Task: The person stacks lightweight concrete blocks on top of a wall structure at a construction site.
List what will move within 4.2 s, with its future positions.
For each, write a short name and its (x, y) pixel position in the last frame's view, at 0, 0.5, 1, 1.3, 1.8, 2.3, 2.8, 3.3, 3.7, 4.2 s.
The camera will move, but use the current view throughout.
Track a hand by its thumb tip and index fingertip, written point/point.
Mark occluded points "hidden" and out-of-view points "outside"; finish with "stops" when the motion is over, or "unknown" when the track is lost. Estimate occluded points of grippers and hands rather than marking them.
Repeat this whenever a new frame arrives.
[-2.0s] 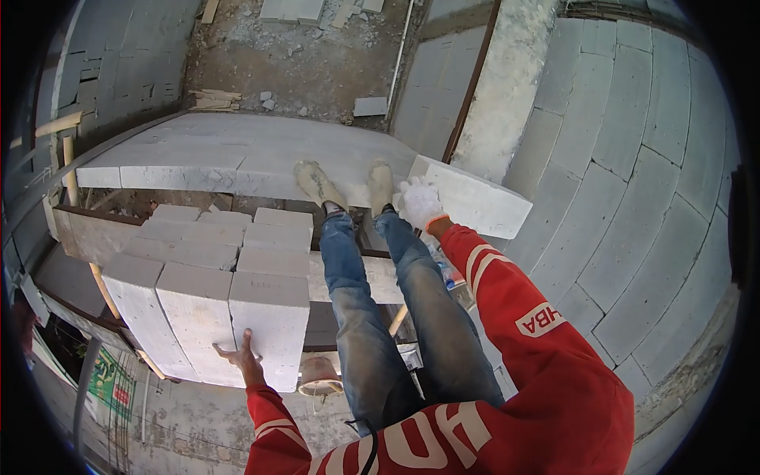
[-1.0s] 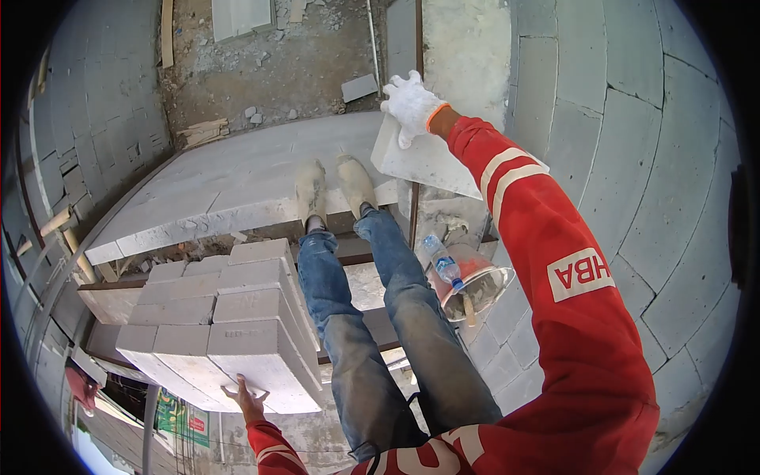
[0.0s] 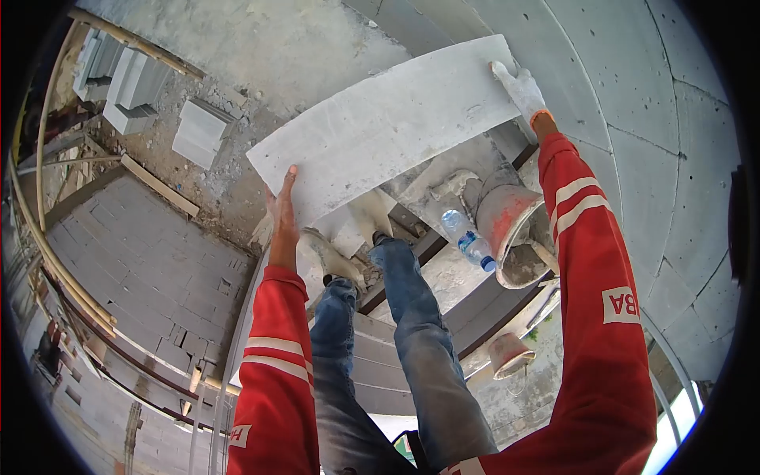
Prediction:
white lightweight concrete block: (386, 128) (358, 90) (365, 94) (356, 96) (343, 87) stops
reddish mortar bucket with a trowel in it: (520, 235) (520, 235) (520, 235) (520, 235) (527, 235) (547, 251) (573, 314) (577, 310) (579, 299) (575, 303)
clear plastic water bottle with blue cap: (468, 240) (468, 240) (468, 240) (468, 240) (468, 240) (463, 249) (472, 243) (472, 246) (478, 252) (444, 303)
left hand: (290, 165)/(274, 170) (248, 38)/(219, 53) (370, 150)/(331, 85) (379, 181)/(361, 106) (393, 191)/(403, 131) (467, 265)/(482, 247) (471, 259)/(485, 248) (471, 262)/(483, 252) (478, 268)/(486, 259) (440, 328)/(435, 323)
right hand: (494, 66)/(521, 73) (455, 118)/(486, 145) (450, 178)/(471, 176) (533, 256)/(548, 253) (528, 227)/(537, 227) (570, 273)/(563, 266) (605, 331)/(592, 330) (589, 320)/(588, 320) (576, 313)/(583, 313) (467, 236)/(481, 226)

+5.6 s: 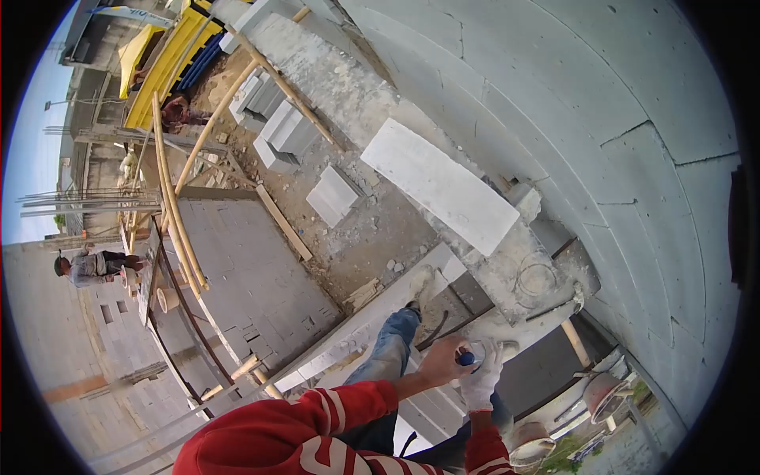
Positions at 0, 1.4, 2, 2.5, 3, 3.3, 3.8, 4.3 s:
clear plastic water bottle with blue cap: (467, 355) (542, 370) (409, 378) (468, 286) (339, 283) (331, 279) (275, 299) (234, 377)
left hand: (474, 364)/(466, 348) (407, 431)/(405, 430) (338, 396)/(338, 391) (339, 407)/(344, 407) (361, 411)/(367, 410) (369, 414)/(375, 415) (364, 412)/(376, 431) (354, 409)/(367, 432)
right hand: (464, 362)/(485, 341) (524, 376)/(546, 355) (401, 380)/(411, 348) (446, 298)/(476, 256) (332, 283)/(332, 242) (328, 281)/(318, 239) (283, 304)/(264, 277) (241, 377)/(228, 365)

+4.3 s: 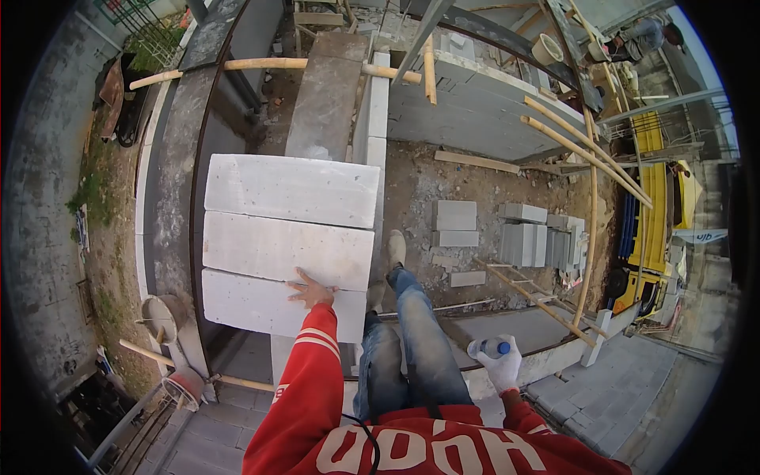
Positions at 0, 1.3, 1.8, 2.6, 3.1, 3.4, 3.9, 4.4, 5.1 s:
clear plastic water bottle with blue cap: (489, 348) (413, 181) (422, 137) (528, 184) (526, 78) outside outside stops
left hand: (337, 290)/(295, 269) (339, 199)/(284, 188) (338, 198)/(283, 187) (337, 204)/(284, 190) (337, 207)/(280, 201) (329, 217)/(285, 213) outside unknown
right hand: (482, 352)/(499, 340) (406, 188)/(421, 175) (417, 144)/(431, 130) (523, 184)/(540, 176) (524, 77)/(536, 75) outside outside outside outside

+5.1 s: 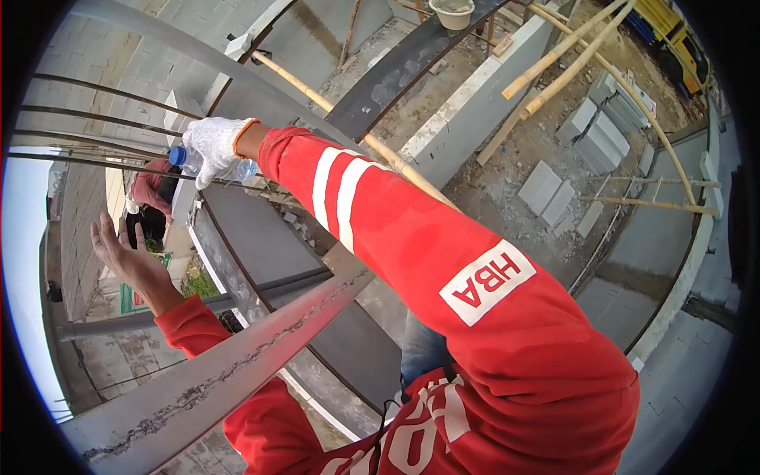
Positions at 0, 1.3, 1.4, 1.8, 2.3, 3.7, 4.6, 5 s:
clear plastic water bottle with blue cap: (214, 165) (209, 146) (210, 145) (213, 170) (219, 155) (325, 11) outside outside
left hand: (100, 222)/(97, 222) (141, 145)/(123, 147) (139, 173)/(119, 175) (390, 346)/(388, 349) (298, 184)/(301, 181) (314, 122)/(327, 126) (316, 72)/(321, 77) (305, 54)/(308, 60)
right hand: (205, 187)/(196, 150) (212, 177)/(204, 136) (214, 175)/(206, 136) (229, 188)/(208, 160) (236, 162)/(212, 145) (323, 16)/(321, 13) outside outside

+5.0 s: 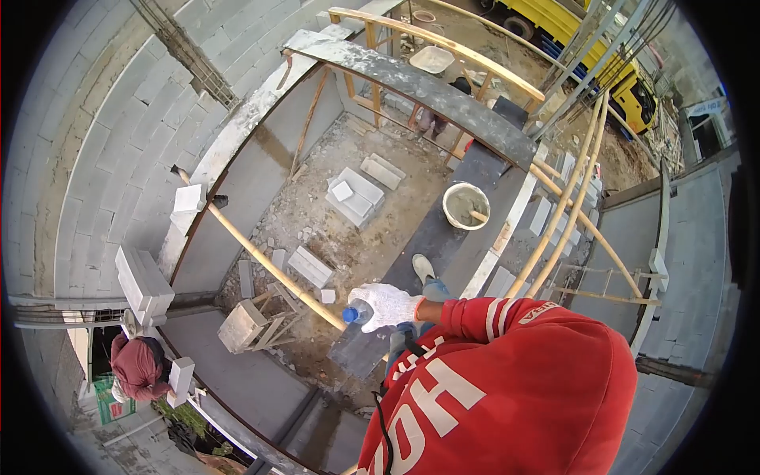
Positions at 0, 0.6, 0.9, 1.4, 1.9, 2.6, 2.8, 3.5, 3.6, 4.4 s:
clear plastic water bottle with blue cap: (359, 312) (407, 254) (464, 229) (485, 172) (586, 150) hidden hidden hidden hidden (455, 236)
left hand: (371, 385)/(372, 385) (412, 251)/(408, 236) (464, 220)/(466, 208) (492, 169)/(485, 142) (390, 165)/(386, 161) (372, 267)/(368, 271) (378, 255)/(373, 258) (381, 239)/(375, 239) (381, 238)/(375, 238) (437, 242)/(424, 209)
right hand: (367, 328)/(353, 302) (406, 277)/(398, 245) (455, 256)/(443, 224) (463, 189)/(482, 160) (547, 156)/(574, 63) unknown

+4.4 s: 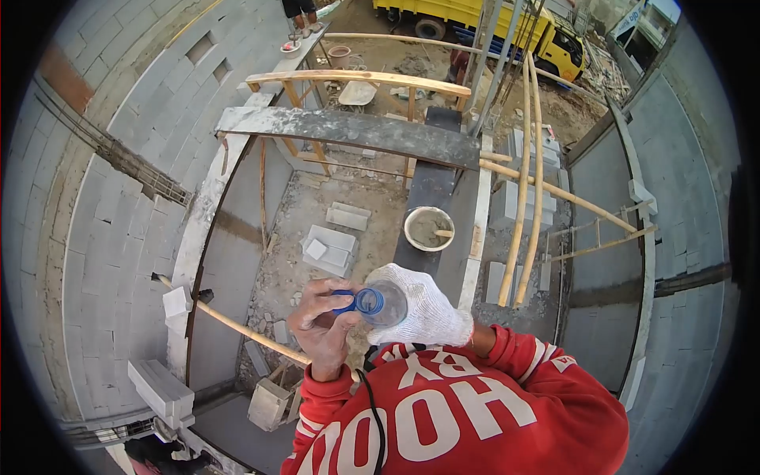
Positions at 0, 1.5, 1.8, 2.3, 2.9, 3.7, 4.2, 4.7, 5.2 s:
clear plastic water bottle with blue cap: (382, 304) (377, 336) (353, 323) (400, 272) (407, 255) (374, 305) (451, 291) (497, 279) (486, 243)
left hand: (359, 322)/(340, 296) (352, 293)/(357, 284) (331, 290)/(334, 281) (367, 240)/(370, 231) (386, 227)/(394, 238) (396, 306)/(372, 302) (273, 183)/(264, 166) (409, 167)/(405, 152) (378, 364)/(381, 367)
right hand: (369, 340)/(369, 287) (380, 360)/(373, 339) (367, 357)/(360, 320) (403, 292)/(389, 280) (415, 268)/(397, 255) (370, 304)/(360, 300) (396, 258)/(398, 246) (491, 275)/(503, 275) (493, 245)/(504, 249)

